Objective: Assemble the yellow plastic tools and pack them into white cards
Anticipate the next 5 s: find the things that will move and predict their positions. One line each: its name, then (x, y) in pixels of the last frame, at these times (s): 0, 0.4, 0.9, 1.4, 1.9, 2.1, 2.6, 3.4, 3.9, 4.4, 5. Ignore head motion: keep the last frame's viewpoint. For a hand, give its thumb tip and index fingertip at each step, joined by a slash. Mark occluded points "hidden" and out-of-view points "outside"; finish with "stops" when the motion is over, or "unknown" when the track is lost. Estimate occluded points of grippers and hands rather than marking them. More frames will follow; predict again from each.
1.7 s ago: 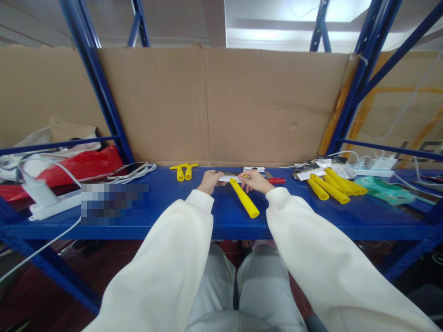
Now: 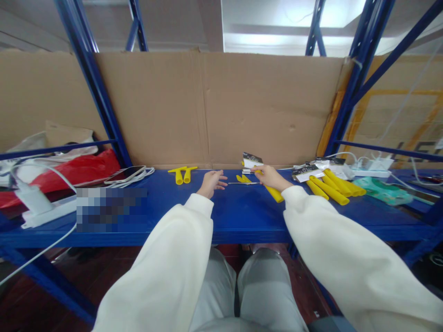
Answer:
yellow scraper with white card: (264, 181) (324, 161) (328, 170) (332, 180) stops
yellow T-shaped scraper handle: (188, 174) (188, 174) (188, 174) (188, 174) (188, 174) (188, 173) (190, 173) (202, 174) (209, 176) (214, 178) (216, 180)
left hand: (223, 170)/(224, 173) (222, 175)/(223, 174) (222, 175)/(224, 174) (218, 177)/(220, 176) (203, 181)/(193, 172) (203, 183)/(193, 174) (203, 183)/(197, 176) (208, 183)/(209, 179) (211, 178)/(208, 179) (210, 183)/(212, 180) (214, 182)/(210, 179)
right hand: (256, 173)/(248, 171) (318, 161)/(311, 160) unknown

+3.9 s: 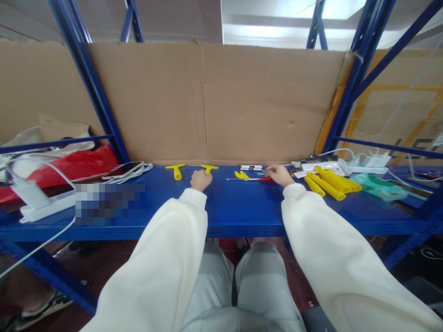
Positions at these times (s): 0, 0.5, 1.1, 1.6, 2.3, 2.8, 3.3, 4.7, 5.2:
yellow T-shaped scraper handle: (207, 172) (212, 174) (213, 176) (214, 177) (214, 176) (214, 176) (213, 176) (228, 175) (230, 176)
metal scraper blade: (266, 172) (266, 172) (266, 172) (266, 172) (266, 172) (266, 173) (267, 174) (247, 172) (250, 174)
red-handled screwdriver: (265, 179) (265, 179) (275, 179) (277, 179) stops
left hand: (209, 175)/(206, 175) (208, 179)/(210, 176) (213, 178)/(209, 175) (211, 178)/(209, 175) (213, 178)/(210, 175) (214, 177)/(210, 175) (209, 181)/(210, 176) (221, 179)/(224, 174) (222, 180)/(226, 174)
right hand: (269, 171)/(263, 171) (264, 177)/(260, 179) (272, 178)/(271, 179) (269, 175)/(271, 177) (265, 176)/(273, 173) unknown

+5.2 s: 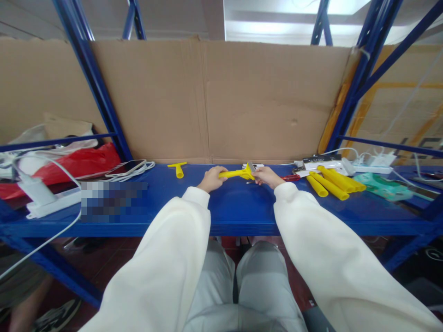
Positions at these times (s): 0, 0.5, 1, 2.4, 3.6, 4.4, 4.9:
yellow T-shaped scraper handle: (233, 174) (229, 178) (223, 182) stops
metal scraper blade: (252, 172) (247, 172) (243, 177) (249, 183) (242, 177) stops
left hand: (224, 178)/(228, 173) (229, 179)/(236, 170) (233, 182)/(242, 175) (237, 183)/(248, 179) (232, 181)/(240, 176) stops
right hand: (247, 174)/(253, 176) (243, 177)/(248, 176) (237, 181)/(246, 181) (242, 173)/(248, 174) (251, 178)/(248, 178) (254, 176)/(252, 174) (257, 173)/(255, 173)

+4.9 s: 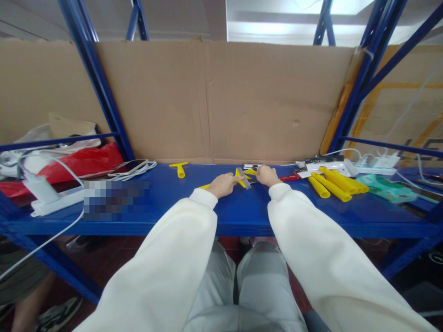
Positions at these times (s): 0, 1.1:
right hand: (259, 174)/(256, 174) (251, 167)/(250, 168)

